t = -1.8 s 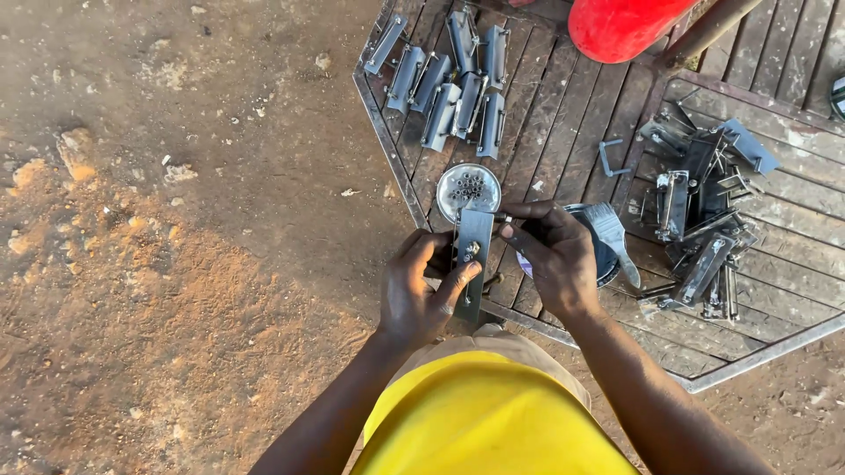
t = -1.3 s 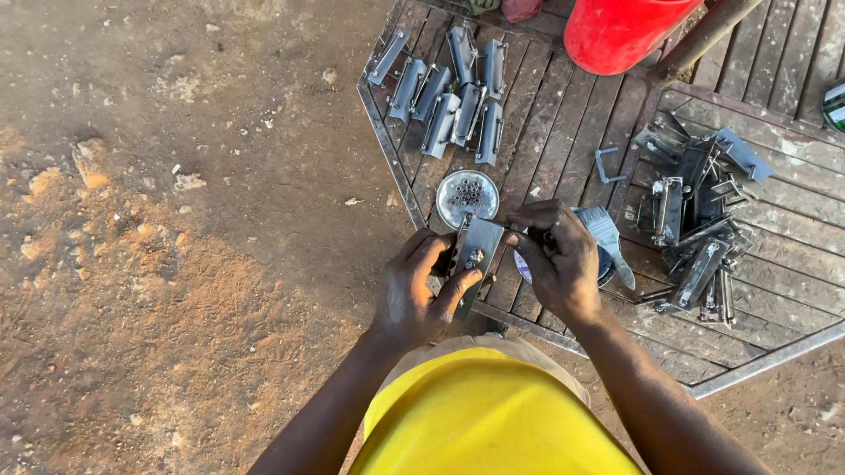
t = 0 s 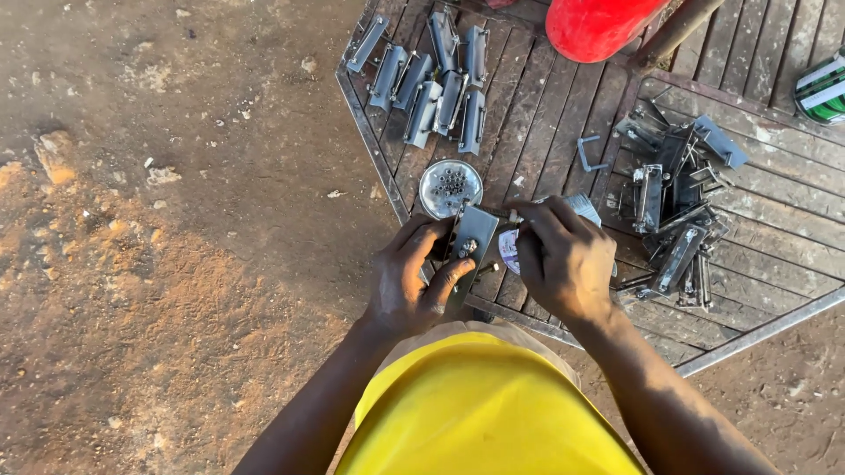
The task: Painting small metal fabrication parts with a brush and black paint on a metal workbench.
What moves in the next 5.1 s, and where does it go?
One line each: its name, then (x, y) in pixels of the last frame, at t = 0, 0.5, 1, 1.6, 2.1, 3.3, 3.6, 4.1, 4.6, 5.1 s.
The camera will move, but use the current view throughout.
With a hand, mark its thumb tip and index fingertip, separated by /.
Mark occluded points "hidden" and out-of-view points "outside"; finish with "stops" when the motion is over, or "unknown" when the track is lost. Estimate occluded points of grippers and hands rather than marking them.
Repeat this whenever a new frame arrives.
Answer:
grey painted metal bracket with bolts: (466, 257) (470, 252) (465, 253) (436, 219) (435, 221) (431, 228) (438, 226) (441, 222) (421, 209) (428, 208)
left hand: (477, 254)/(456, 222) (478, 250)/(463, 213) (475, 250)/(458, 218) (433, 212)/(424, 210) (435, 208)/(426, 212) (432, 209)/(423, 224) (438, 212)/(427, 225) (441, 210)/(432, 217) (418, 203)/(409, 201) (420, 202)/(414, 199)
right hand: (523, 224)/(508, 213) (537, 235)/(526, 207) (534, 229)/(516, 197) (500, 262)/(491, 246) (489, 256)/(488, 237) (479, 268)/(473, 258) (487, 259)/(490, 269) (554, 206)/(486, 212) (570, 228)/(499, 214) (578, 244)/(500, 224)

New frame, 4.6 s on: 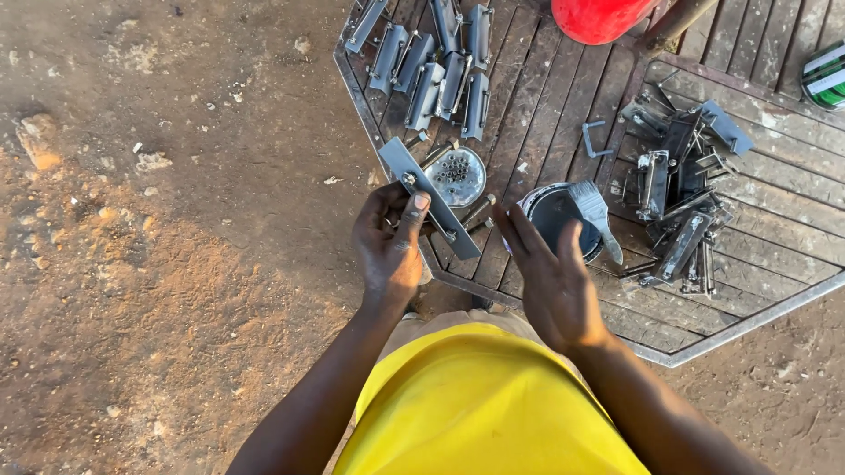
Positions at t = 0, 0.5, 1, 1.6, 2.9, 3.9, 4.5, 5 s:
grey painted metal bracket with bolts: (430, 199) (436, 198) (443, 187) (494, 191) (510, 70) (509, 81) stops
bare metal angle bracket: (652, 185) (652, 185) (652, 185) (652, 185) (652, 185) (654, 172) (719, 168) (701, 192)
metal U-bolt: hidden hidden hidden hidden hidden hidden (734, 138) (716, 174)
left hand: (425, 192)/(415, 190) (427, 192)/(420, 188) (432, 192)/(429, 181) (495, 187)/(487, 180) (521, 75)/(509, 72) (550, 142)/(536, 132) (699, 156)/(690, 144) (688, 202)/(670, 174)
right hand: (583, 219)/(508, 203) (593, 235)/(509, 214) (605, 224)/(523, 199) (634, 201)/(591, 141) (619, 222)/(565, 230) (639, 192)/(660, 191) (706, 189)/(730, 181) (706, 214)/(730, 200)

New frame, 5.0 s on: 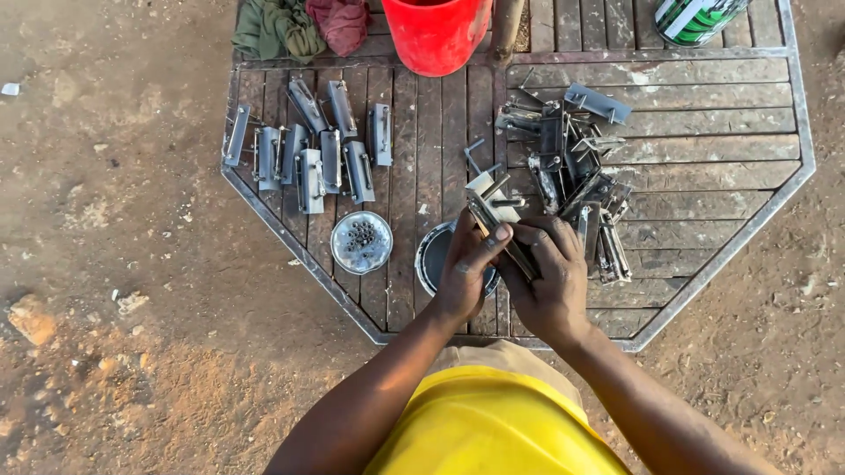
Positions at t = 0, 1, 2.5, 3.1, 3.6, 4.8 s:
bare metal angle bracket: (499, 224) (451, 323) (377, 301) (423, 291) (421, 291) (402, 298)
metal U-bolt: (508, 202) (376, 306) hidden hidden hidden (376, 306)
left hand: (503, 231)/(494, 201) (371, 292)/(377, 301) (389, 323)/(392, 326) (401, 289)/(397, 287) (387, 279)/(387, 288) (383, 318)/(391, 326)
right hand: (498, 250)/(509, 232) (468, 318)/(471, 297) (396, 335)/(398, 309) (433, 291)/(440, 288) (432, 295)/(437, 288) (492, 261)/(510, 262)

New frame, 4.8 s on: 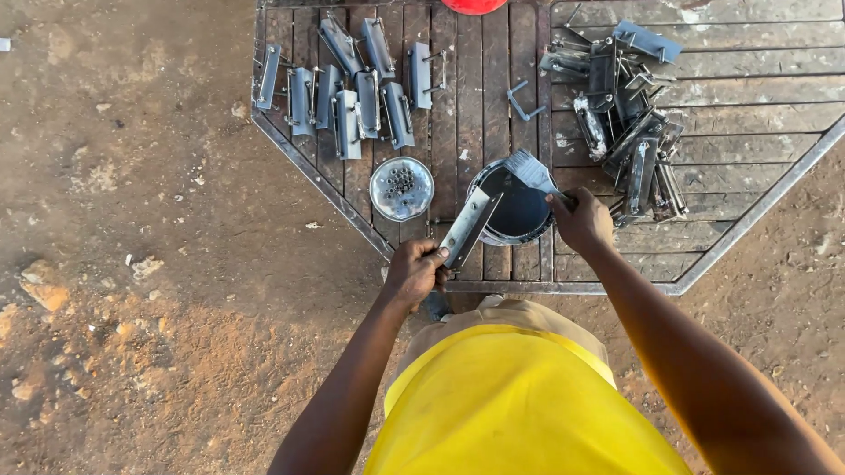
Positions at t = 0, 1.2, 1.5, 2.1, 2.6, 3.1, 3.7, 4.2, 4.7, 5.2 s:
bare metal angle bracket: (466, 228) (475, 202) (476, 197) (472, 197) (465, 195) (463, 195) (462, 204) (458, 203) (457, 200) (466, 206)
paintbrush: (540, 179) (504, 163) (485, 225) (524, 200) (526, 187) (539, 202) (506, 170) (503, 174) (505, 173) (530, 179)
left hand: (445, 250)/(452, 259) (456, 224)/(454, 239) (456, 224)/(457, 243) (448, 224)/(449, 222) (439, 213)/(442, 220) (431, 213)/(434, 222) (424, 206)/(431, 213) (423, 207)/(429, 212) (422, 205)/(426, 212) (435, 215)/(436, 219)
right hand: (548, 197)/(564, 199) (503, 172)/(500, 163) (484, 255)/(483, 254) (526, 207)/(524, 203) (528, 192)/(530, 187) (540, 206)/(544, 203) (538, 165)/(533, 166) (531, 165)/(529, 166) (526, 170)/(523, 167) (551, 166)/(548, 169)

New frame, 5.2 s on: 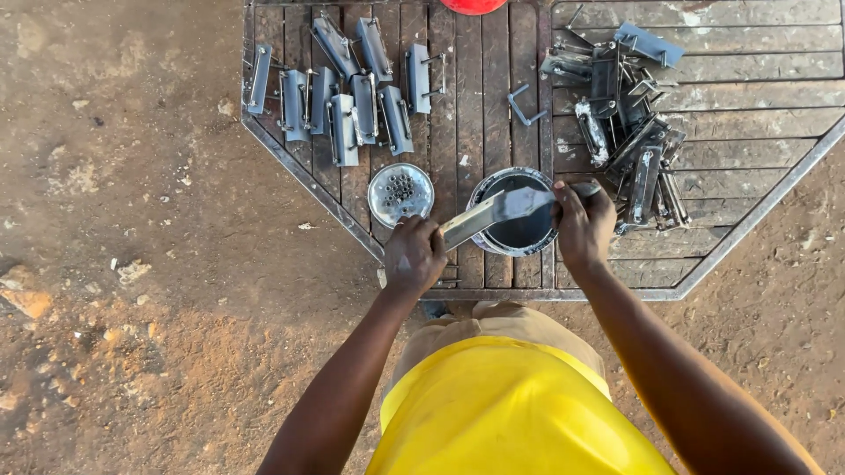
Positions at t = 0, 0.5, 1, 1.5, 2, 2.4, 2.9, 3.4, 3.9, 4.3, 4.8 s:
bare metal angle bracket: (470, 222) (475, 227) (474, 229) (475, 226) (473, 228) (471, 229) (471, 222) (469, 218) (475, 197) (470, 184) (471, 186)
paintbrush: (539, 199) (508, 222) (510, 223) (461, 269) (528, 227) (549, 205) (554, 190) (548, 178) (591, 188) (592, 192) (578, 205)
left hand: (438, 231)/(439, 235) (441, 243)/(440, 244) (441, 249)/(437, 256) (436, 243)/(434, 253) (433, 242)/(435, 246) (436, 241)/(437, 245) (432, 236)/(433, 239) (430, 231)/(431, 238) (447, 208)/(445, 209) (440, 181)/(440, 181) (456, 171)/(451, 183)
right hand: (560, 184)/(556, 187) (519, 213)/(516, 222) (527, 212)/(528, 217) (456, 305)/(461, 307) (550, 222)/(548, 228) (575, 190)/(574, 202) (586, 178)/(586, 189) (583, 173)/(578, 176) (625, 188)/(619, 191) (627, 194)/(621, 195) (610, 206)/(606, 209)

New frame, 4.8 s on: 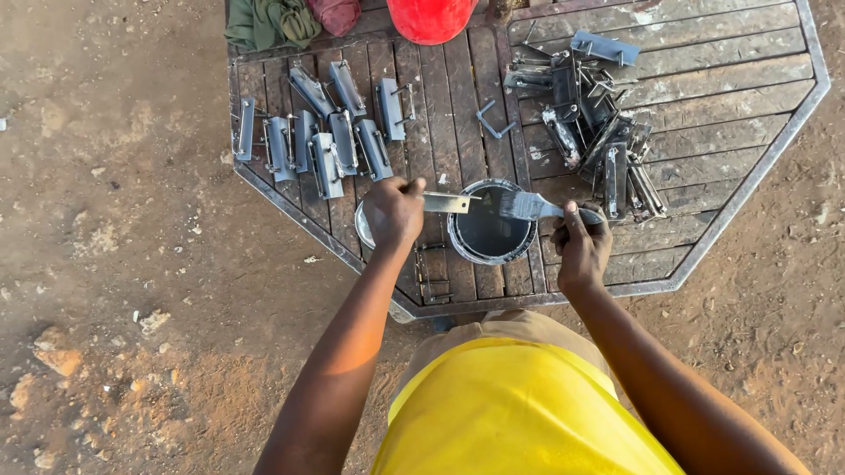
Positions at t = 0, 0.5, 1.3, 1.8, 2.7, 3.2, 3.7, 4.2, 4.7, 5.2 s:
bare metal angle bracket: (440, 203) (440, 215) (440, 227) (415, 230) (424, 224) (432, 222) (432, 221) (443, 221) (437, 222) (434, 220)
paintbrush: (543, 208) (514, 213) (511, 227) (500, 224) (501, 241) (480, 219) (475, 217) (500, 213) (503, 211) (513, 211)
left hand: (424, 191)/(421, 202) (417, 214)/(405, 208) (411, 236)/(411, 234) (381, 242)/(384, 243) (391, 235)/(393, 234) (409, 228)/(413, 226) (415, 222)/(418, 225) (425, 224)/(428, 224) (418, 224)/(420, 227) (405, 224)/(408, 225)
right hand: (572, 205)/(570, 209) (552, 205)/(546, 211) (526, 221)/(527, 224) (502, 218)/(509, 217) (507, 252)/(507, 246) (516, 207)/(507, 212) (509, 201)/(502, 206) (540, 202)/(538, 212) (539, 201)/(538, 212) (552, 200)/(552, 208)

